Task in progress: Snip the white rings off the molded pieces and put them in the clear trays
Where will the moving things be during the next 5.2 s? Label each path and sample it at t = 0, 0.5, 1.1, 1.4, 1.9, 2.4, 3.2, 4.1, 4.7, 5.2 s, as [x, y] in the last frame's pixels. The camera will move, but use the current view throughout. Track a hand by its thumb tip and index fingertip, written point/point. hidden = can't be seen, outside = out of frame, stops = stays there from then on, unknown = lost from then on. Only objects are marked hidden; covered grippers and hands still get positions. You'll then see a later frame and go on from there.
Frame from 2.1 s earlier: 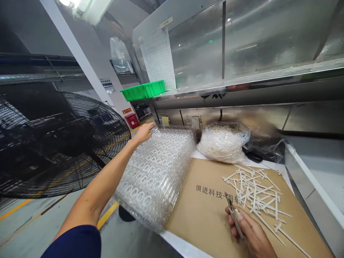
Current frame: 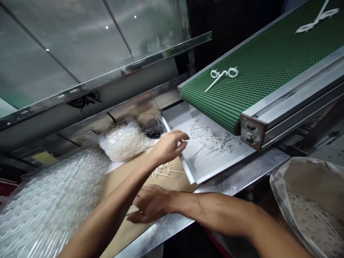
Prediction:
small cutting pliers: hidden hidden [127, 229] [129, 219] [128, 206] [134, 191] [137, 191] stops
white molded ring piece: hidden [198, 136] [128, 185] [128, 186] [117, 179] [123, 187] [122, 189] [123, 190] [124, 189] [122, 192]
left hand: [186, 143]/[191, 142] [198, 129]/[197, 132] [123, 186]/[124, 186] [121, 193]/[124, 189] [112, 190]/[116, 189] [117, 193]/[119, 191] [117, 193]/[119, 193] [122, 196]/[119, 188] [122, 196]/[121, 190] [123, 196]/[122, 189]
right hand: [125, 223]/[135, 210] [130, 215]/[137, 210] [131, 235]/[129, 224] [133, 222]/[129, 216] [128, 209]/[126, 209] [133, 193]/[135, 198] [136, 193]/[138, 197] [135, 192]/[139, 199] [135, 193]/[138, 200] [137, 194]/[141, 202]

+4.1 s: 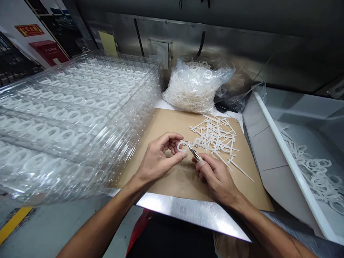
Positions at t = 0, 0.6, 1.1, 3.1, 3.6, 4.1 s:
left hand: [186, 153]/[183, 140] [184, 152]/[183, 143] [184, 151]/[183, 143] [100, 59]/[98, 56] [103, 62]/[101, 58] [106, 47]/[109, 47]

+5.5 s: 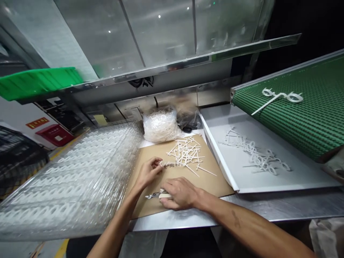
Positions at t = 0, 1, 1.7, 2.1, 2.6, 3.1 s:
small cutting pliers: [159, 195] [167, 172] [169, 172] stops
white molded ring piece: [166, 164] [156, 164] [157, 166] stops
left hand: [164, 165]/[164, 161] [155, 168]/[154, 162] [156, 169]/[156, 163] stops
right hand: [163, 201]/[164, 194] [168, 174]/[171, 182] [169, 173]/[170, 180] [169, 173]/[170, 180] [169, 173]/[170, 181] [170, 174]/[171, 183]

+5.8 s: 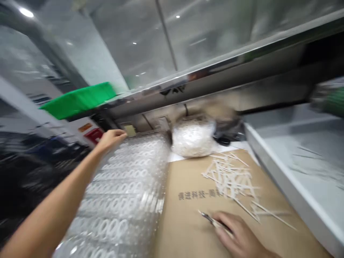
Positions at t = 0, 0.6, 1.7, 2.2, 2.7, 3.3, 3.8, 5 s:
small cutting pliers: [214, 222] [201, 241] [208, 236] [217, 207] stops
white molded ring piece: hidden hidden [228, 166] [201, 187] [200, 195] [202, 195] [204, 197] [204, 198]
left hand: [127, 136]/[125, 137] [307, 182]/[303, 182] [225, 175]/[219, 162] [198, 195]/[196, 187] [200, 200]/[199, 192] [201, 199]/[198, 191] [202, 200]/[201, 193] [204, 202]/[203, 195]
right hand: [215, 228]/[209, 228] outside/[208, 235] [215, 250]/[215, 232] [220, 211]/[221, 220] [220, 214]/[217, 216] [219, 213]/[220, 222] [219, 213]/[220, 221] [219, 212]/[225, 226]

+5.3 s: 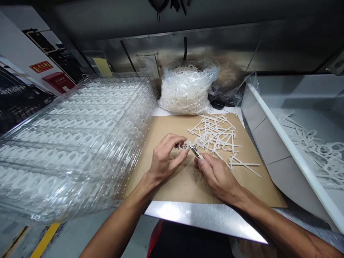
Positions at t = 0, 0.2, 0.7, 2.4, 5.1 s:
small cutting pliers: [198, 155] [197, 155] [195, 155] [187, 176] [184, 171]
white molded ring piece: [188, 145] [188, 146] [176, 142] hidden hidden
left hand: [186, 148]/[188, 141] [187, 148]/[188, 141] [182, 141]/[181, 134] [107, 63]/[108, 65] [176, 143]/[172, 139]
right hand: [199, 159]/[198, 168] [200, 159]/[199, 169] [198, 159]/[200, 171] [189, 183]/[186, 179] [183, 181]/[188, 171]

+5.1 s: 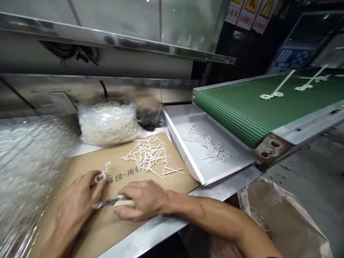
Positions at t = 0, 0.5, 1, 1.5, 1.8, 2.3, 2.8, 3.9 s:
small cutting pliers: [116, 203] [126, 181] [129, 178] [129, 179] [128, 178] [128, 178] [129, 179] [126, 183]
white molded ring piece: [103, 173] [109, 170] [108, 174] [111, 174] [111, 174] [111, 175] [112, 175] [104, 176]
left hand: [107, 177]/[104, 174] [106, 177]/[104, 169] [108, 178]/[107, 171] [110, 179]/[109, 171] [110, 179]/[109, 171] [110, 180]/[111, 172] [110, 180]/[112, 172] [108, 180]/[103, 172]
right hand: [114, 214]/[122, 200] [128, 183]/[128, 190] [130, 181]/[128, 186] [130, 181]/[127, 187] [129, 181]/[129, 188] [129, 181]/[129, 188] [130, 182]/[130, 192] [126, 186]/[128, 195]

